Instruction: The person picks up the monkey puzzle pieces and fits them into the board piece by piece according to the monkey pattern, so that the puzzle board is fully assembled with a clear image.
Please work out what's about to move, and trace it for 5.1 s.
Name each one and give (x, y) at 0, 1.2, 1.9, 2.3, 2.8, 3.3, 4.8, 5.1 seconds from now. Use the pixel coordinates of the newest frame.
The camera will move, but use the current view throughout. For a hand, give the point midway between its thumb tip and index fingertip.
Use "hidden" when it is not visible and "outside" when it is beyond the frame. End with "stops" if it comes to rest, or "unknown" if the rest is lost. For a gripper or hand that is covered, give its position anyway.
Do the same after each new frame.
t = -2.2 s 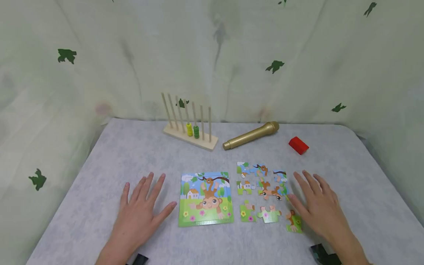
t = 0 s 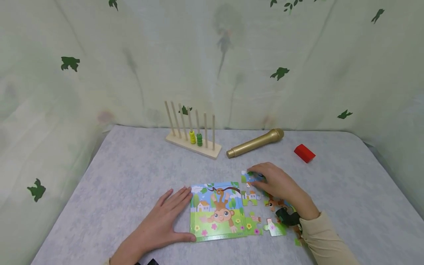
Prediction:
sky and leaves corner puzzle piece: (248, 177) (238, 177) (222, 183) (212, 187) (203, 193) stops
right hand: (244, 178) (233, 179) (216, 185) (208, 189) (200, 195) (197, 199) (206, 191) (213, 192)

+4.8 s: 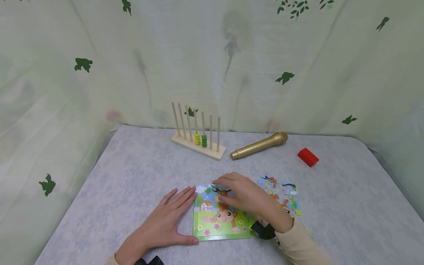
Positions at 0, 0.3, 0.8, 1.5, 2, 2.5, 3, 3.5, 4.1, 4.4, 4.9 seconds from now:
monkey tail puzzle piece: (269, 182) (269, 182) (269, 182) (269, 182) (269, 182) (269, 181) (268, 181) (268, 180) (261, 178) (256, 177) (246, 179)
right hand: (209, 191) (217, 192) (232, 189) (252, 183) (261, 180) (264, 182) (265, 182) (264, 182) (256, 181) (252, 180) (241, 180)

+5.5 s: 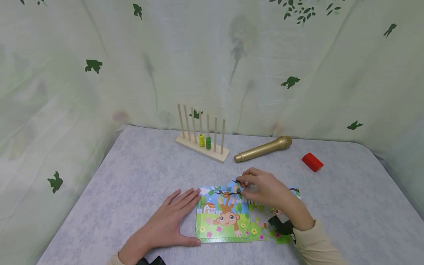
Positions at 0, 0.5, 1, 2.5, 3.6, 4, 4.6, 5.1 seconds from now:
monkey tail puzzle piece: (237, 186) (228, 191) (223, 195) (225, 197) stops
right hand: (233, 187) (224, 192) (218, 196) (219, 199) (243, 187) (254, 184) (267, 181) (279, 183)

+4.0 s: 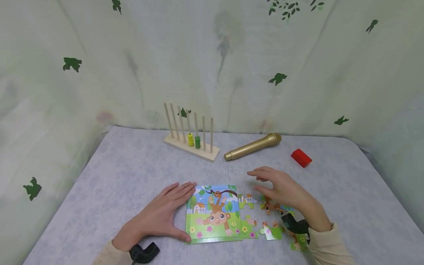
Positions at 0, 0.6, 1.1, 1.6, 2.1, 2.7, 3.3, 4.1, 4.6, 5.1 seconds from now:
tree branch corner puzzle piece: (283, 190) (283, 190) (283, 190) (283, 190) (283, 190) (283, 192) (283, 192) (278, 189) (269, 186) (254, 187)
right hand: (245, 182) (258, 178) (269, 181) (271, 187) (275, 191) (274, 192) (275, 191) (271, 189) (262, 184) (247, 187)

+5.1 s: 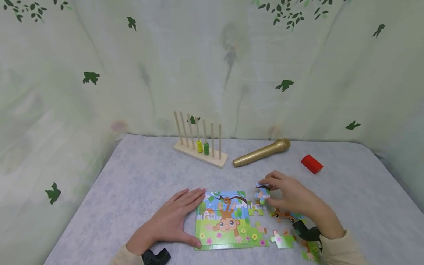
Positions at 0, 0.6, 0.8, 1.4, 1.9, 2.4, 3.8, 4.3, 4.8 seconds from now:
tree branch corner puzzle piece: (263, 192) (248, 201) (245, 201) (239, 203) stops
right hand: (256, 193) (240, 200) (238, 200) (233, 201) (230, 204) (230, 205) (231, 206) (243, 201) (248, 210)

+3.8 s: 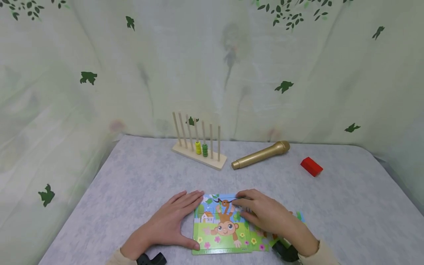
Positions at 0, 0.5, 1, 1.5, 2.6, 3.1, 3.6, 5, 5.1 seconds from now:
house puzzle piece: (254, 211) (254, 211) (254, 211) (255, 212) (240, 210) (229, 209) (221, 210) (208, 220) (208, 220)
right hand: (230, 208) (242, 204) (247, 213) (248, 214) (237, 210) (226, 212) (216, 215) (204, 225) (204, 225)

